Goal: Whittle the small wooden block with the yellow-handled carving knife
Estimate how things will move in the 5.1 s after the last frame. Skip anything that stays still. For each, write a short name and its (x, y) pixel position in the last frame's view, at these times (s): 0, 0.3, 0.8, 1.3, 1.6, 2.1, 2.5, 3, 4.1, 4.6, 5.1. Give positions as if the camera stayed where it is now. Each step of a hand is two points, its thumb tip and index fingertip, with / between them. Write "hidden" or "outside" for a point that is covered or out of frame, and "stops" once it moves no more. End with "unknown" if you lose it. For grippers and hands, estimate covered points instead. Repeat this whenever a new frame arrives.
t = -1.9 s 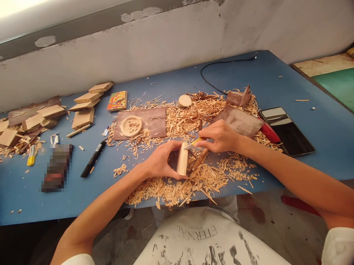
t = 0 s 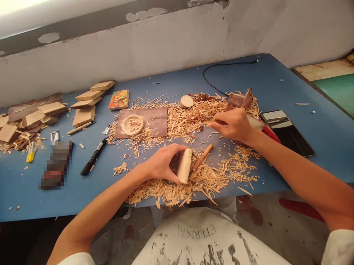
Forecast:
yellow-handled carving knife: (207, 125) (196, 148) (196, 147) (198, 144) (211, 117) (194, 149) (196, 146) (207, 121) (196, 138) (198, 146) (195, 146)
right hand: (206, 126)/(217, 128) (197, 151)/(206, 147) (197, 150)/(208, 146) (197, 150)/(208, 142) (208, 121)/(219, 125) (196, 153)/(206, 148) (196, 151)/(209, 147) (206, 124)/(219, 126) (201, 136)/(213, 134) (198, 148)/(208, 146) (197, 148)/(204, 146)

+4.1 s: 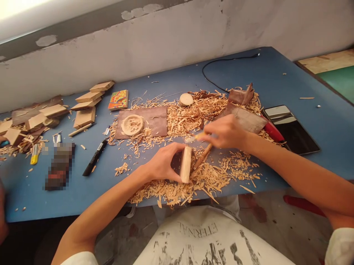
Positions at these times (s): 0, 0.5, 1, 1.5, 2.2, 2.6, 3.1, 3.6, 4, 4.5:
small wooden block: (186, 165) (185, 165) (184, 161) (182, 155) (185, 159) stops
yellow-handled carving knife: (196, 137) (198, 145) (195, 146) (195, 144) (191, 161) (191, 168) (192, 163) (198, 140) (190, 163) (192, 162)
left hand: (189, 184)/(190, 151) (191, 186)/(189, 150) (190, 186)/(190, 149) (192, 178)/(186, 145) (194, 177)/(188, 146) stops
right hand: (202, 135)/(213, 132) (198, 147)/(209, 144) (197, 147)/(204, 145) (197, 147)/(200, 143) (197, 160)/(196, 155) (197, 168)/(197, 161) (197, 162)/(199, 156) (204, 141)/(205, 137) (195, 162)/(199, 157) (197, 163)/(200, 157)

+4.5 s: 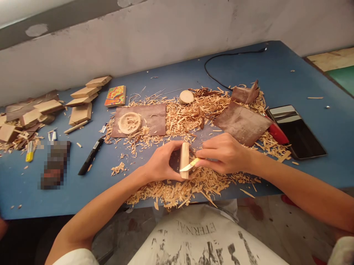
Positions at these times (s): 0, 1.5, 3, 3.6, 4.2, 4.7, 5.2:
small wooden block: (185, 160) (185, 161) (185, 160) (181, 156) (173, 148) (179, 149) (184, 157)
yellow-handled carving knife: (191, 164) (198, 143) (194, 158) (202, 132) (202, 134) (200, 137) (191, 148)
left hand: (191, 179)/(189, 146) (190, 181)/(188, 147) (191, 181)/(189, 147) (188, 183)/(187, 144) (182, 173)/(181, 136) (190, 173)/(184, 139) (188, 175)/(184, 142)
right hand: (196, 165)/(200, 159) (201, 147)/(206, 144) (197, 160)/(204, 154) (206, 134)/(213, 133) (204, 136)/(208, 134) (201, 140)/(206, 138) (194, 150)/(203, 146)

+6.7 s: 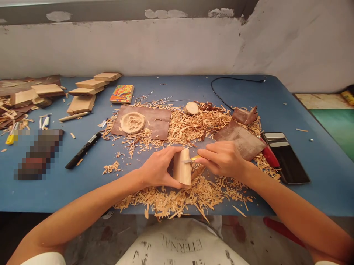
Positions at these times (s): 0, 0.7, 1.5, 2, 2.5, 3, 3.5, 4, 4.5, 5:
yellow-handled carving knife: (194, 159) (193, 161) (194, 157) (194, 162) (194, 162) (196, 161) (197, 161) (196, 160) (201, 150) (196, 162)
right hand: (196, 161)/(201, 158) (197, 162)/(201, 158) (200, 155)/(206, 151) (196, 164)/(200, 161) (197, 163)/(201, 161) (197, 163)/(202, 160) (197, 163)/(201, 160) (198, 163)/(206, 159) (204, 151)/(210, 150) (198, 165)/(205, 161)

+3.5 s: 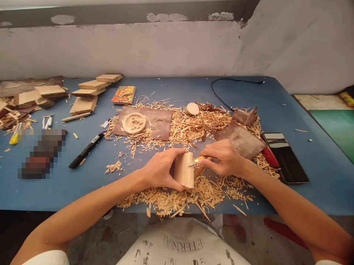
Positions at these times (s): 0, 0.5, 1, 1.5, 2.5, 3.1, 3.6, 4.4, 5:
yellow-handled carving knife: (197, 160) (197, 160) (202, 150) (197, 162) (197, 157) (197, 160) (207, 133) (196, 161) (214, 129)
right hand: (198, 162)/(202, 160) (199, 163)/(206, 159) (205, 151)/(211, 150) (199, 164)/(206, 161) (199, 159)/(205, 156) (199, 162)/(205, 159) (209, 137)/(215, 138) (199, 163)/(205, 160) (212, 132)/(218, 134)

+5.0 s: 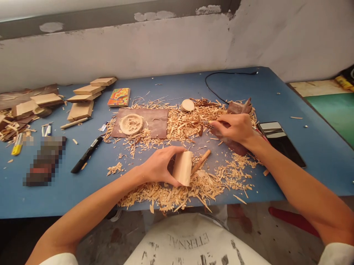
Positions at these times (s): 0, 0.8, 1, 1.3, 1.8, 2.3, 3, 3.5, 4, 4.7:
yellow-handled carving knife: (211, 124) (196, 155) (196, 156) (197, 151) (195, 150) (196, 147) (194, 156) (198, 150) (199, 144) (195, 155)
right hand: (208, 127)/(214, 129) (197, 158)/(204, 153) (197, 159)/(203, 155) (197, 153)/(203, 149) (196, 152)/(202, 148) (200, 142)/(207, 140) (195, 160)/(201, 154) (197, 155)/(204, 150) (202, 145)/(208, 144) (196, 159)/(202, 155)

